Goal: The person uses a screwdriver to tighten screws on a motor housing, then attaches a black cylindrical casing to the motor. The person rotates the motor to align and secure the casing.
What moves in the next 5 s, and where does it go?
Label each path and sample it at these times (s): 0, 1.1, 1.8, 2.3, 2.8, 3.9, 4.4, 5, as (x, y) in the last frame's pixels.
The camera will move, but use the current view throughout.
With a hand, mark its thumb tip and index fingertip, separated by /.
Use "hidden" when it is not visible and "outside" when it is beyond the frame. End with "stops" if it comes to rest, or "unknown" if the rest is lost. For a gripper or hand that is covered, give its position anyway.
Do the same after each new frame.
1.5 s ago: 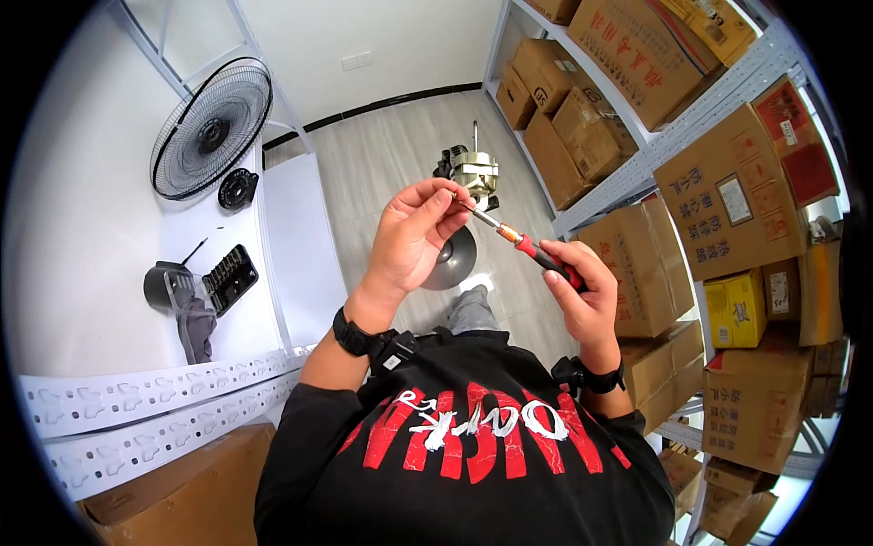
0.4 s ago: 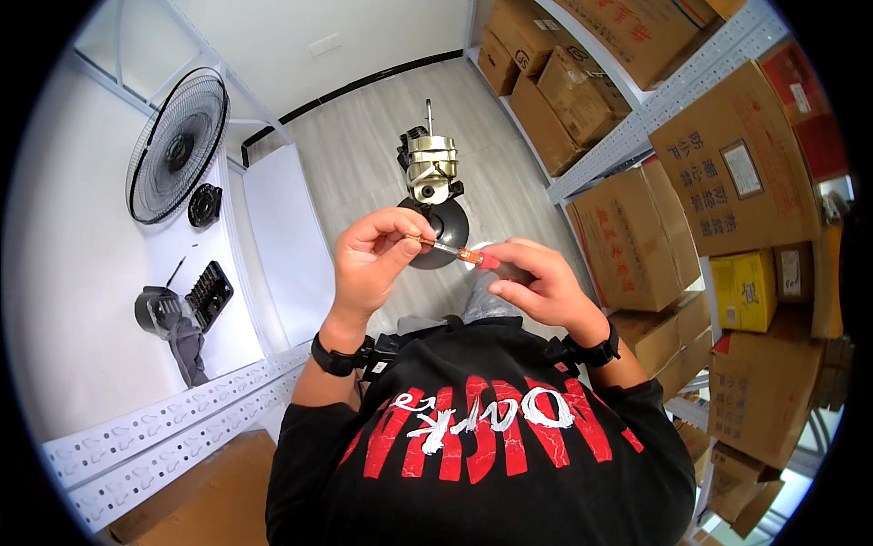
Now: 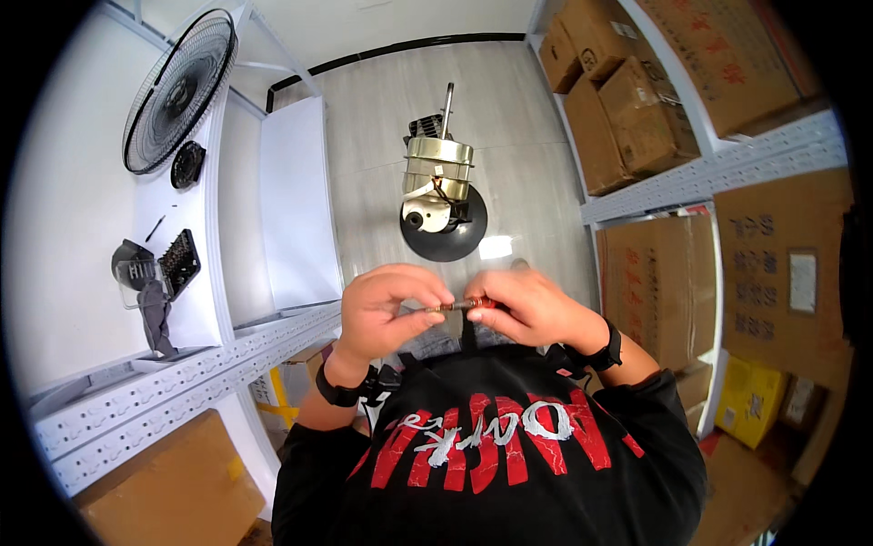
red and black screwdriver: (480, 303) (516, 311) (527, 247) (544, 242) (547, 235) (531, 220) (521, 219) (509, 218)
small black capacitor block: (461, 212) (461, 212) (461, 212) (465, 190) (464, 199) (465, 197) (468, 195) (468, 190)
left hand: (441, 316)/(432, 302) (457, 253)/(463, 248) (458, 228)/(462, 223) (463, 206)/(470, 192) (459, 213)/(469, 203) (465, 210)/(469, 208) (468, 209)/(470, 206) (473, 210)/(454, 205)
right hand: (473, 317)/(474, 299) (567, 336)/(532, 319) (541, 257)/(537, 238) (565, 256)/(562, 237) (562, 242)/(568, 226) (530, 219)/(543, 207) (516, 218)/(531, 204) (504, 217)/(519, 202)

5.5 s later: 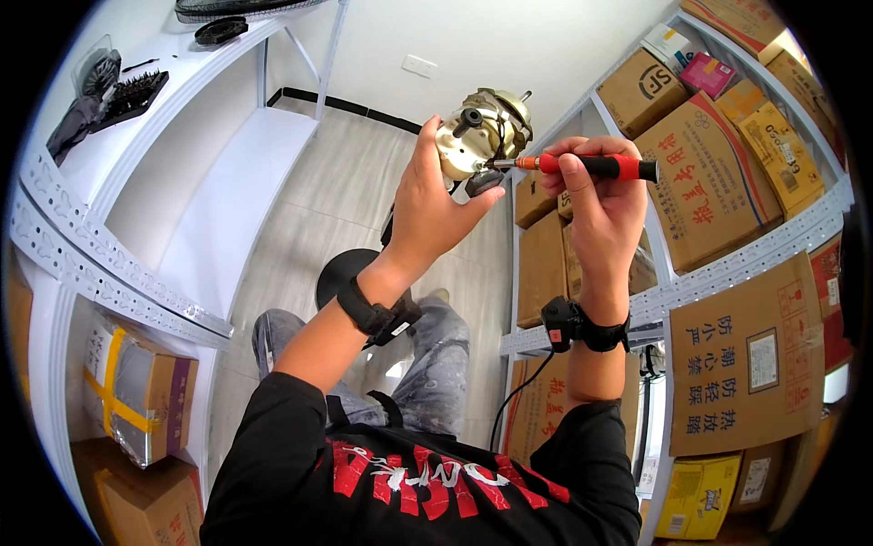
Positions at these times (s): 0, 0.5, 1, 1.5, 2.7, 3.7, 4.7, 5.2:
red and black screwdriver: (566, 165) (560, 133) (568, 160) (578, 177) (556, 130) (555, 105) (550, 111) (561, 124)
left hand: (494, 190)/(441, 119) (498, 191)/(446, 122) (492, 188)/(443, 123) (499, 188)/(450, 123) (502, 194)/(449, 128) (485, 187)/(478, 148) (480, 188)/(468, 156) (479, 187)/(466, 156)
right hand: (564, 159)/(581, 150) (547, 124)/(566, 119) (577, 143)/(588, 141) (603, 170)/(602, 167) (542, 107)/(564, 106) (528, 98)/(539, 91) (550, 111)/(543, 87) (557, 121)/(544, 99)

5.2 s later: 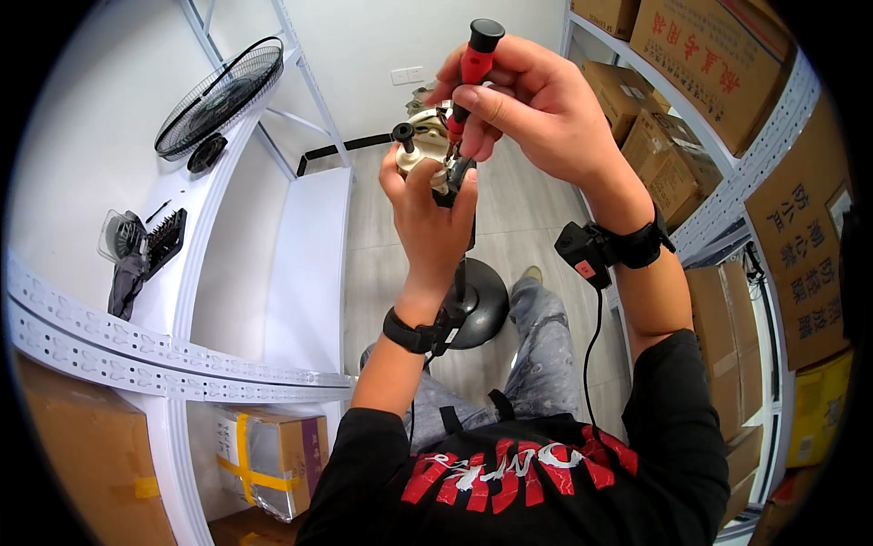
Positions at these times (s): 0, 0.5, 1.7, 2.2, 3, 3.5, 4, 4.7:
right hand: (458, 91)/(439, 76) (459, 95)/(443, 83) (440, 87)/(436, 65) (434, 100)/(455, 82) (428, 104)/(454, 82) (453, 98)/(460, 78) (478, 86)/(463, 56) (467, 86)/(457, 71)

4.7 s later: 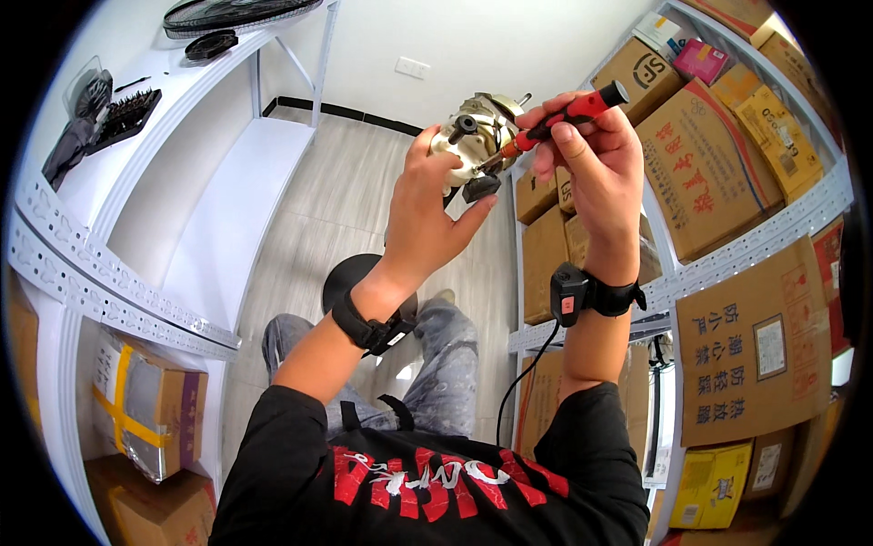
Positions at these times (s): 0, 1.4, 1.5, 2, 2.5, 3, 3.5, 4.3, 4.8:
red and black screwdriver: (548, 127) (547, 129) (546, 128) (544, 124) (543, 121) (553, 116) (580, 92) (577, 58) (611, 78)
fan motor on black pedestal stand: (479, 136) (478, 137) (479, 137) (477, 137) (474, 140) (480, 134) (490, 115) (469, 121) (484, 116)
small black capacitor block: (480, 188) (481, 185) (480, 183) (479, 186) (479, 186) (487, 179) (517, 153) (528, 144) (577, 162)
left hand: (485, 195)/(459, 156) (486, 193)/(455, 152) (484, 191)/(453, 151) (487, 196)/(439, 147) (447, 212)/(408, 142) (473, 195)/(480, 88) (490, 157)/(486, 75) (441, 73)/(444, 68) (482, 171)/(453, 130)
right hand: (555, 121)/(550, 104) (558, 119)/(553, 114) (552, 115)/(553, 112) (549, 125)/(550, 98) (532, 116)/(550, 102) (561, 103)/(563, 89) (597, 76)/(592, 62) (595, 39)/(580, 30) (627, 48)/(611, 32)

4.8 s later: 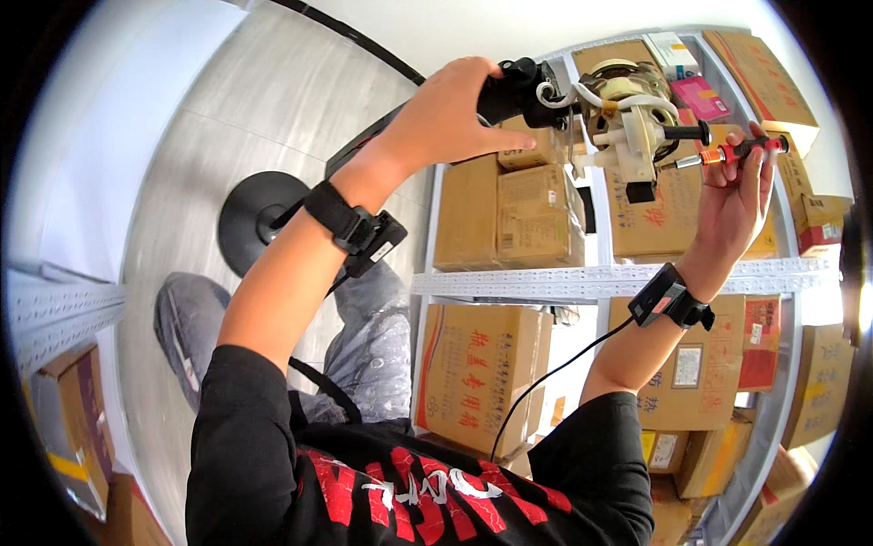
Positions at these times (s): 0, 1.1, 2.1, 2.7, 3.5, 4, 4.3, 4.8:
red and black screwdriver: (726, 153) (732, 170) (726, 155) (699, 123) (689, 120) (669, 102) (663, 104) (717, 174)
fan motor on black pedestal stand: (628, 120) (623, 130) (713, 190) (682, 157) (732, 181) (728, 168) (711, 148) (702, 145)
small black capacitor block: (640, 191) (626, 222) (619, 159) (608, 130) (648, 143) (648, 141) (644, 137) (645, 126)
left hand: (526, 144)/(493, 70) (471, 138)/(456, 79) (607, 147)/(642, 51) (601, 112)/(620, 25) (658, 124)/(658, 71) (659, 129)/(657, 75) (659, 124)/(649, 58) (666, 108)/(653, 60)
right hand: (762, 156)/(754, 126) (769, 170)/(762, 142) (750, 150)/(745, 134) (750, 114)/(734, 88) (766, 93)/(746, 84) (737, 85)/(720, 76) (724, 103)/(716, 103) (684, 153)/(704, 143)

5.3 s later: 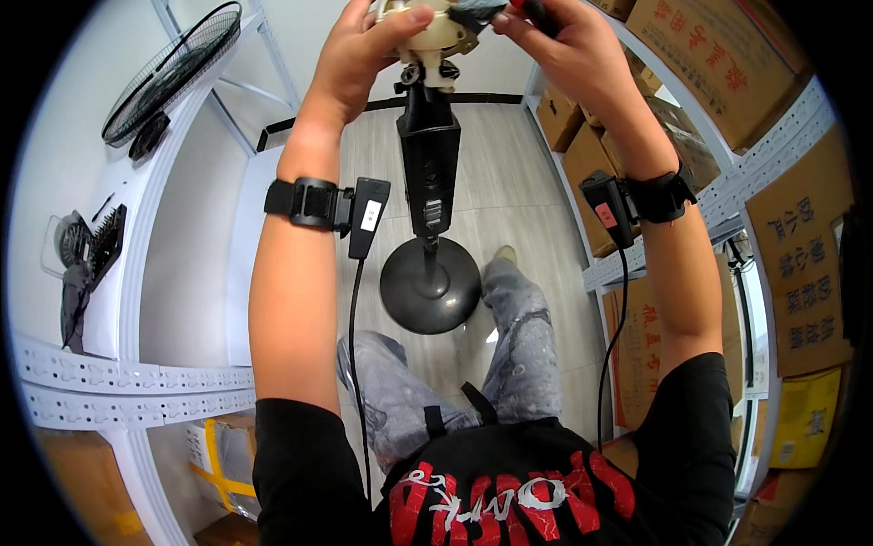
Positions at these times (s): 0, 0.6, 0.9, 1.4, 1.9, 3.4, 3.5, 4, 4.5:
red and black screwdriver: (536, 14) (517, 13) (503, 37) (538, 58) (552, 62) outside outside outside outside
fan motor on black pedestal stand: (428, 25) (425, 20) (426, 21) (434, 32) (436, 35) (437, 44) stops
small black capacitor block: (475, 14) (471, 19) (466, 41) (486, 54) (484, 60) (487, 69) stops
left hand: (440, 6)/outside (422, 19)/outside (425, 21)/outside (450, 45)/outside (450, 60)/(397, 1) (435, 60)/(396, 10) stops
right hand: (499, 18)/(500, 5) (487, 28)/outside (485, 56)/(490, 21) (507, 69)/(507, 22) (516, 71)/(508, 37) outside outside outside outside

